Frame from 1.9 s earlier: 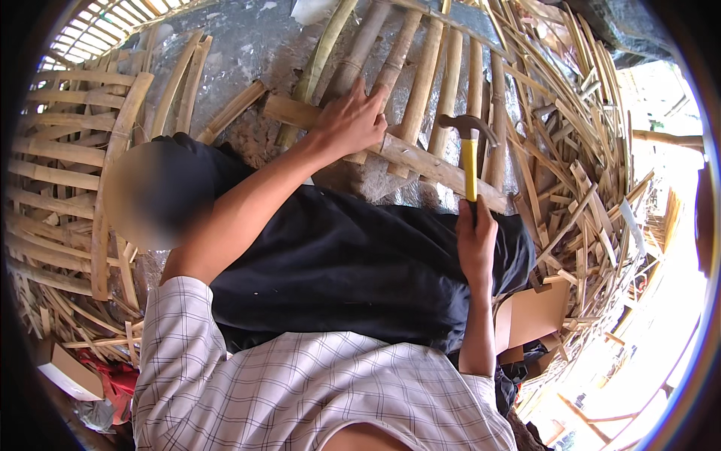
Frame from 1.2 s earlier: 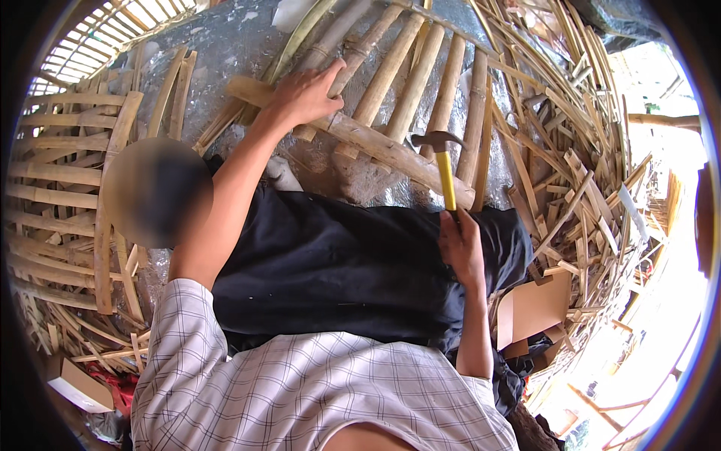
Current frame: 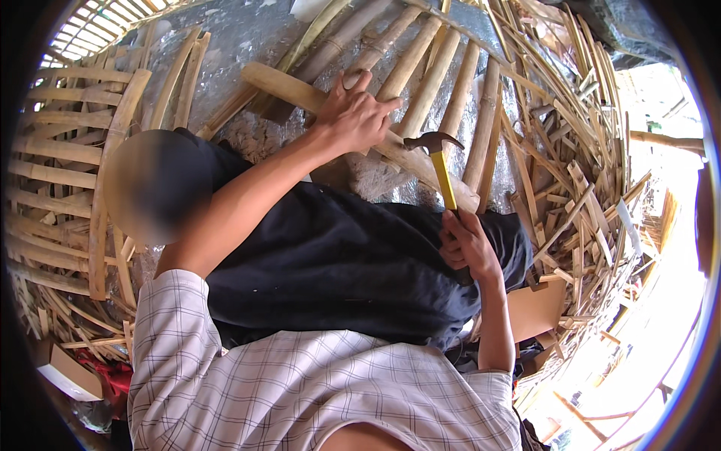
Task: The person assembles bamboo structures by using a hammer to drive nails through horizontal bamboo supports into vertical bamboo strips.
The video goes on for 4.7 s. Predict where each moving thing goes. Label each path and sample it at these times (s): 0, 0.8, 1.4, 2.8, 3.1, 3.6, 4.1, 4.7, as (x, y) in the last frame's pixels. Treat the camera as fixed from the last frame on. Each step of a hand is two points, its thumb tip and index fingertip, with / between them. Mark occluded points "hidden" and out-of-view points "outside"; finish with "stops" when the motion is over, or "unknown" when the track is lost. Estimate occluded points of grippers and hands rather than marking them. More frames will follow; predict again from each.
yellow-handled claw hammer: (444, 180) (442, 185) (433, 188) (498, 187) (479, 197) (466, 200) (508, 184) (477, 190)
left hand: (386, 112)/(399, 98) (383, 112)/(399, 99) (386, 111)/(401, 99) (412, 182)/(421, 129) (410, 183)/(422, 129) (408, 178)/(420, 123) (406, 181)/(421, 125) (403, 185)/(418, 126)
right hand: (447, 210)/(452, 228) (450, 219)/(461, 209) (447, 216)/(457, 207) (503, 212)/(497, 232) (488, 219)/(485, 240) (479, 227)/(473, 249) (500, 212)/(489, 225) (470, 229)/(473, 230)

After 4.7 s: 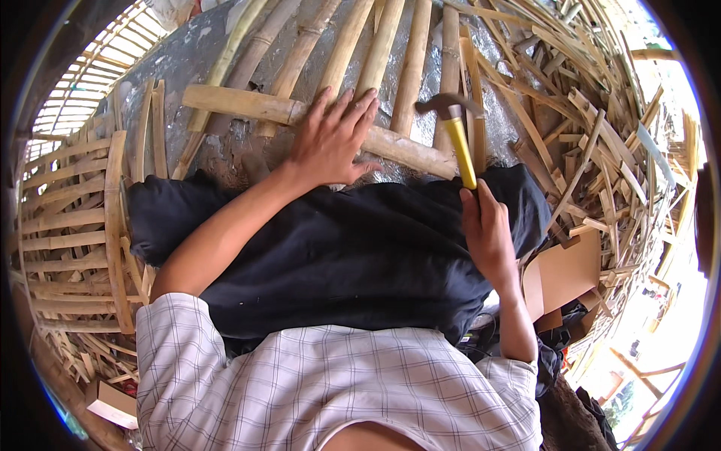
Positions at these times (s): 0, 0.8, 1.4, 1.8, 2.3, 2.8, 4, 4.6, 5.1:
yellow-handled claw hammer: (460, 149) (437, 159) (433, 168) (435, 167) (449, 171) (430, 195) (401, 193) (402, 193) (408, 178)
partly built bamboo slat frame: (341, 62) (346, 53) (350, 56) (346, 53) (322, 45) (318, 45) (312, 43) (312, 40) (306, 47)
left hand: (379, 164)/(375, 98) (383, 140)/(374, 88) (342, 103)/(339, 69) (338, 101)/(335, 65) (289, 80)/(293, 47) (291, 77)/(285, 43) (277, 77)/(277, 50) (288, 76)/(280, 41) (340, 101)/(346, 69)
right hand: (461, 195)/(467, 195) (445, 201)/(457, 197) (445, 206)/(459, 205) (448, 207)/(460, 205) (453, 207)/(457, 226) (440, 223)/(440, 245) (410, 221)/(415, 243) (411, 222)/(414, 245) (420, 207)/(421, 231)

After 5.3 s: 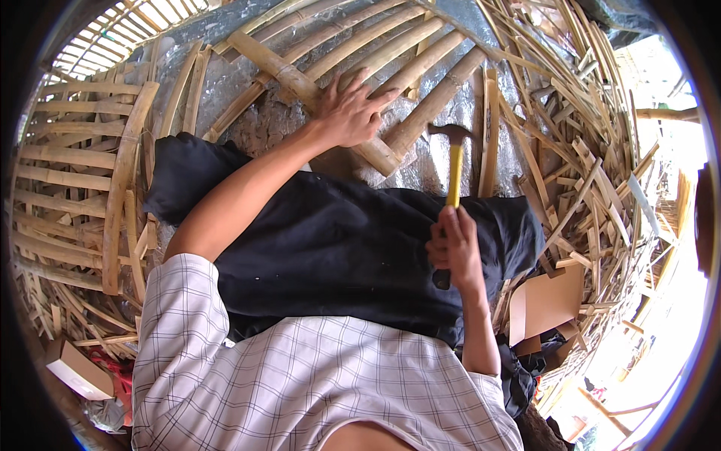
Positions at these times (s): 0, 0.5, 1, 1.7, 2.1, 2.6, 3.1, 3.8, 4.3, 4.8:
yellow-handled claw hammer: (454, 178) (431, 184) (459, 175) (434, 190) (425, 198) (429, 183) (475, 123) (509, 126) (532, 142) (548, 158)
partly built bamboo slat frame: (360, 59) (358, 62) (362, 62) (363, 63) (363, 62) (359, 60) (361, 52) (413, 5) outside (341, 38)
split bamboo strip: (291, 21) (291, 21) (291, 21) (291, 21) (291, 21) (291, 21) (291, 21) outside (604, 30) (501, 73)
left hand: (375, 114)/(396, 90) (373, 111)/(396, 89) (377, 110)/(399, 89) (380, 112)/(401, 93) (383, 112)/(402, 94) (380, 110)/(398, 91) (352, 96)/(354, 62) (373, 39)/(371, 13) outside (322, 43)/(343, 37)
right hand: (448, 205)/(443, 223) (441, 218)/(446, 236) (442, 213)/(451, 200) (439, 221)/(450, 216) (437, 229)/(449, 224) (436, 217)/(447, 216) (465, 144)/(464, 161) (494, 140)/(489, 155) (512, 149)/(505, 162) (529, 160)/(520, 171)

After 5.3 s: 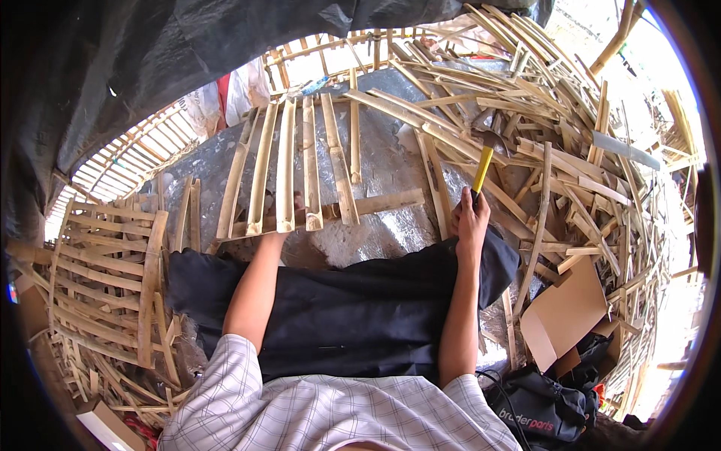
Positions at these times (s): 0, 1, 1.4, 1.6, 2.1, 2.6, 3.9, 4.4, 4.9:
yellow-handled claw hammer: (482, 171) (502, 137) (511, 158) (496, 163) (379, 184) (378, 184) (392, 185) stops
partly built bamboo slat frame: (293, 163) (296, 163) (290, 167) (285, 169) (286, 171) (279, 174) (270, 165) stops
split bamboo strip: (419, 123) (422, 121) (420, 121) (402, 129) (355, 159) (346, 161) stops
left hand: (287, 193)/(297, 188) (323, 223)/(325, 201) (322, 238)/(327, 205) (309, 234)/(321, 206) (302, 234)/(315, 206) (352, 233)/(352, 203) (349, 214)/(351, 189) (337, 210)/(338, 193) (337, 208)/(341, 193)
right hand: (466, 186)/(465, 202) (487, 156)/(495, 158) (489, 162)/(499, 165) (473, 179)/(489, 176) (378, 227)/(393, 222) (372, 227)/(389, 225) (420, 169)/(424, 153) (284, 193)/(293, 185) (301, 199)/(305, 186)

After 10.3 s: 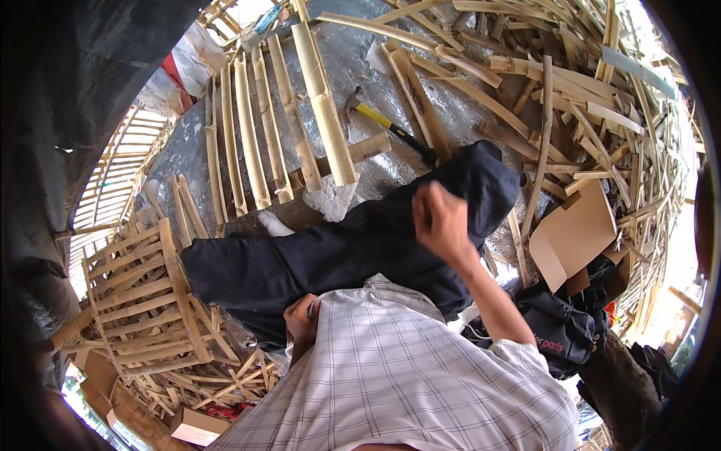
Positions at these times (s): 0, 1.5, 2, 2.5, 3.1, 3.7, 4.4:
yellow-handled claw hammer: (381, 121) (381, 121) (381, 121) (384, 114) (393, 94) (387, 148) (382, 155)
left hand: (319, 298)/(317, 302) (307, 200)/(305, 195) (347, 182)/(338, 168) (346, 156)/(338, 155) (351, 154)/(344, 151) (349, 152)/(324, 146) (347, 151)/(323, 146)
right hand: (419, 198)/(425, 197) (387, 131)/(388, 124) (345, 174)/(346, 166) (413, 124)/(411, 113) (417, 124)/(425, 120) (413, 181)/(424, 174) (412, 184)/(421, 177)

